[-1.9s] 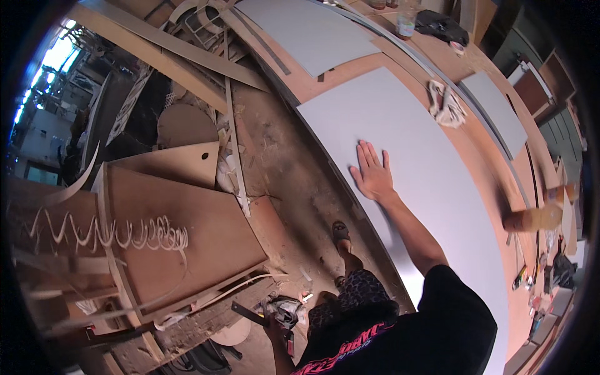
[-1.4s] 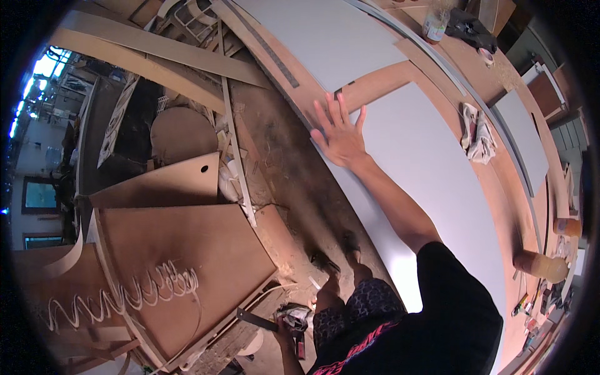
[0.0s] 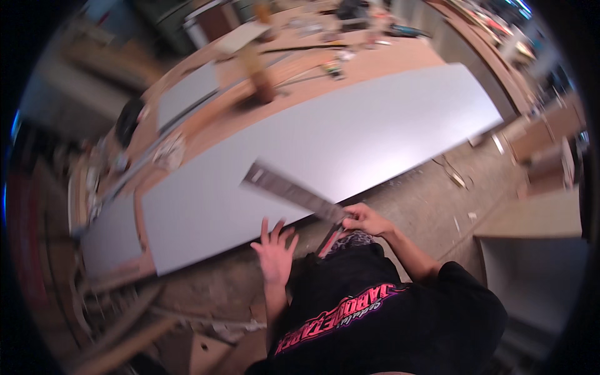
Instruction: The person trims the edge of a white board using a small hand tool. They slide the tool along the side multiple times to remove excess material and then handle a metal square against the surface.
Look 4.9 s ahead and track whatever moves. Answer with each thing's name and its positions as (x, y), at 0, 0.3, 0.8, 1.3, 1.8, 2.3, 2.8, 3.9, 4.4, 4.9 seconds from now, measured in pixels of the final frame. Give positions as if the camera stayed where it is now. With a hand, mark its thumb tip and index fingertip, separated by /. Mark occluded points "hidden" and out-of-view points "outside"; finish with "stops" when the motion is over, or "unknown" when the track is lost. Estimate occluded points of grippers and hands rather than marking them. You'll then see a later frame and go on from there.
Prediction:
metal try square with red handle: (305, 199) (483, 172) (482, 227) (476, 121) (323, 174) (328, 167) (351, 176) (194, 278) (171, 281) (176, 280)
long white board: (314, 150) (353, 134) (380, 130) (363, 136) (401, 121) (373, 128) (244, 167) stops
left hand: (252, 241)/(268, 219) (293, 209)/(303, 207) (291, 214)/(297, 211) (294, 215)/(298, 212) (338, 188)/(354, 184) (348, 175)/(359, 181) (368, 189)/(390, 186) (170, 276)/(181, 291) (166, 260)/(172, 270) (167, 263)/(175, 272)
right hand: (344, 222)/(334, 220) (475, 194)/(469, 186) (482, 229)/(480, 228) (492, 161)/(482, 152) (371, 226)/(364, 201) (439, 152)/(439, 154) (446, 157)/(446, 166) (169, 273)/(182, 274) (163, 278)/(171, 279) (167, 278)/(175, 277)

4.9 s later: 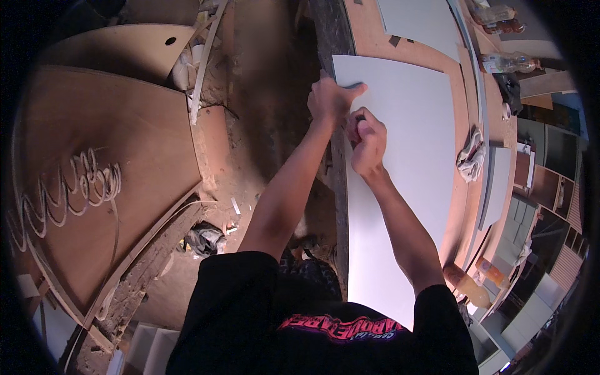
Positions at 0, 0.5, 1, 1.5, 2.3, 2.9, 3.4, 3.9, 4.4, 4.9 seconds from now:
metal try square with red handle: (350, 131) (351, 134) (350, 149) (360, 197) (355, 228) (358, 262) (353, 267) (347, 277) (361, 193) (346, 130)
left hand: (366, 88)/(336, 81) (372, 98)/(342, 95) (371, 119)/(334, 102) (376, 150)/(328, 125) (373, 191)/(330, 162) (373, 220)/(330, 189) (367, 231)/(331, 203) (348, 253)/(334, 230) (351, 182)/(347, 180) (366, 162)/(336, 143)
right hand: (363, 119)/(355, 130) (367, 119)/(359, 132) (365, 137)/(356, 148) (374, 182)/(359, 187) (365, 220)/(355, 223) (369, 253)/(359, 254) (367, 265)/(358, 267) (387, 266)/(374, 271) (387, 216)/(398, 194) (369, 112)/(367, 106)

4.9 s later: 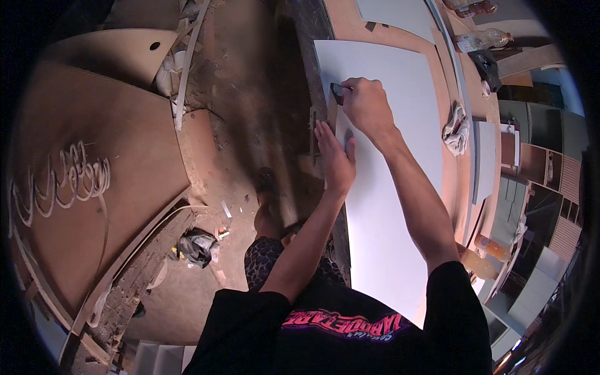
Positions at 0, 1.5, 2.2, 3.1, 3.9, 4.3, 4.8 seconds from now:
metal try square with red handle: (333, 108) (327, 70) (323, 41) (339, 224) (359, 285) (356, 297) (358, 316)
left hand: (355, 140)/(324, 125) (359, 134)/(324, 118) (354, 104)/(318, 92) (317, 184)/(321, 173) (371, 241)/(338, 221) (371, 258)/(342, 238) (370, 279)/(336, 261)
right hand: (353, 88)/(351, 84) (338, 39)/(336, 35) (338, 9)/(336, 6) (402, 246)/(386, 215) (368, 290)/(358, 285) (366, 300)/(356, 294) (369, 320)/(358, 312)

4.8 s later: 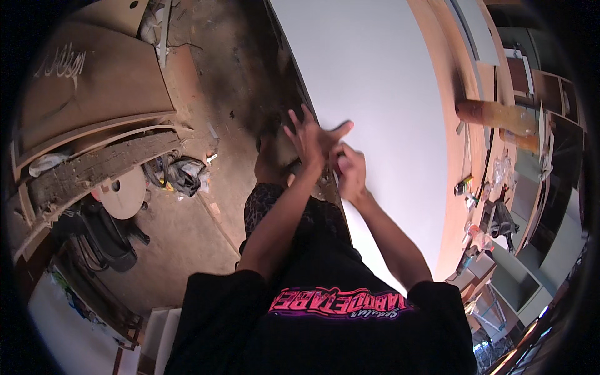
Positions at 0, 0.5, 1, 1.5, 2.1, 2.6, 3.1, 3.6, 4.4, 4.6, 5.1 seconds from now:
metal try square with red handle: (334, 163) (339, 186) (351, 219) (361, 250) (363, 272) (364, 281) (367, 292) (372, 309) (368, 313) (372, 324) (370, 324)
left hand: (353, 124)/(300, 103) (359, 145)/(307, 120) (368, 187)/(322, 162) (373, 211)/(330, 185) (375, 237)/(337, 214) (377, 250)/(341, 227) (380, 266)/(345, 243) (382, 281)/(350, 262) (380, 292)/(353, 274) (381, 299)/(356, 284) (379, 305)/(356, 290)
right hand: (349, 160)/(339, 166) (349, 181)/(343, 182) (363, 219)/(353, 217) (368, 248)/(361, 245) (371, 273)/(363, 267) (375, 284)/(367, 277) (375, 297)/(368, 288) (380, 314)/(373, 305) (375, 315)/(370, 307) (378, 326)/(373, 318) (374, 330)/(370, 322)

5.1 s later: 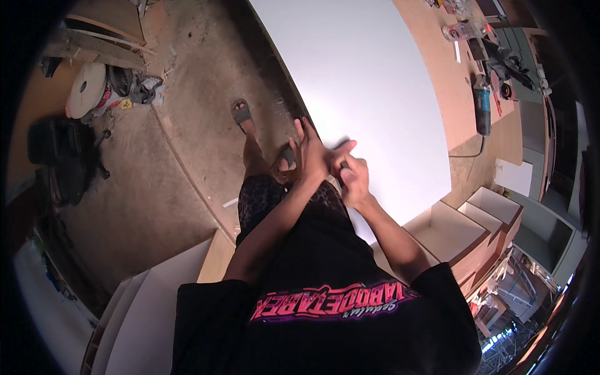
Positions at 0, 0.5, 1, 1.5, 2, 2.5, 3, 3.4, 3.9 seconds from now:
metal try square with red handle: (337, 172) (352, 216) (354, 223) (360, 236) (365, 248) (370, 245) (416, 258) (433, 273) (432, 293)
left hand: (357, 151)/(303, 122) (369, 185)/(319, 151) (371, 199)/(324, 168) (364, 202)/(329, 181) (381, 214)/(336, 190) (342, 210)/(319, 191) (359, 240)/(357, 233) (357, 227)/(353, 219) (298, 202)/(298, 201)
right hand: (348, 177)/(341, 177) (360, 213)/(354, 209) (365, 222)/(359, 221) (373, 235)/(365, 233) (378, 246)/(374, 243) (423, 238)/(412, 243) (460, 285)/(448, 284) (458, 306)/(450, 303) (447, 327)/(440, 323)

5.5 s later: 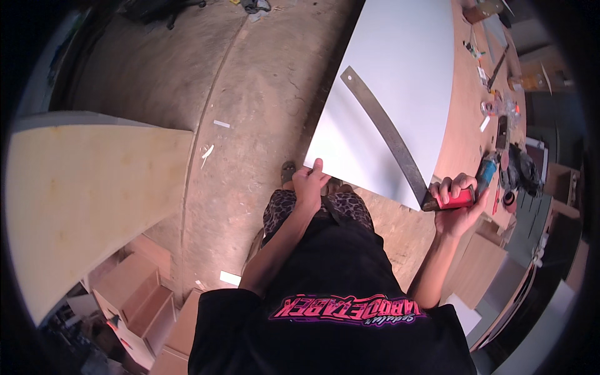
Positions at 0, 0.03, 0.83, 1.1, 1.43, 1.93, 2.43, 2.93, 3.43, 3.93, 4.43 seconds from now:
metal try square with red handle: (396, 145) (396, 142) (343, 185) (323, 182) (298, 173) (306, 174) (327, 176) (329, 178) (366, 187) (396, 199) (397, 199)
long white board: (389, 89) (389, 87) (388, 110) stops
left hand: (317, 158)/(323, 166) (315, 156)/(321, 164) (352, 169)/(355, 169) (308, 165)/(314, 158) (317, 130)/(292, 149) (326, 132)/(295, 160) (342, 136)/(307, 160) (348, 142)/(316, 162) (362, 149)/(323, 169) (384, 159)/(340, 175) (400, 169)/(351, 177)
right hand: (490, 190)/(462, 188) (491, 185)/(463, 184) (403, 158)/(393, 175) (339, 165)/(341, 174) (323, 167)/(327, 172) (331, 159)/(334, 169) (349, 160)/(352, 169) (352, 161)/(355, 171) (366, 171)/(368, 179) (395, 185)/(395, 190) (405, 197)/(404, 198)

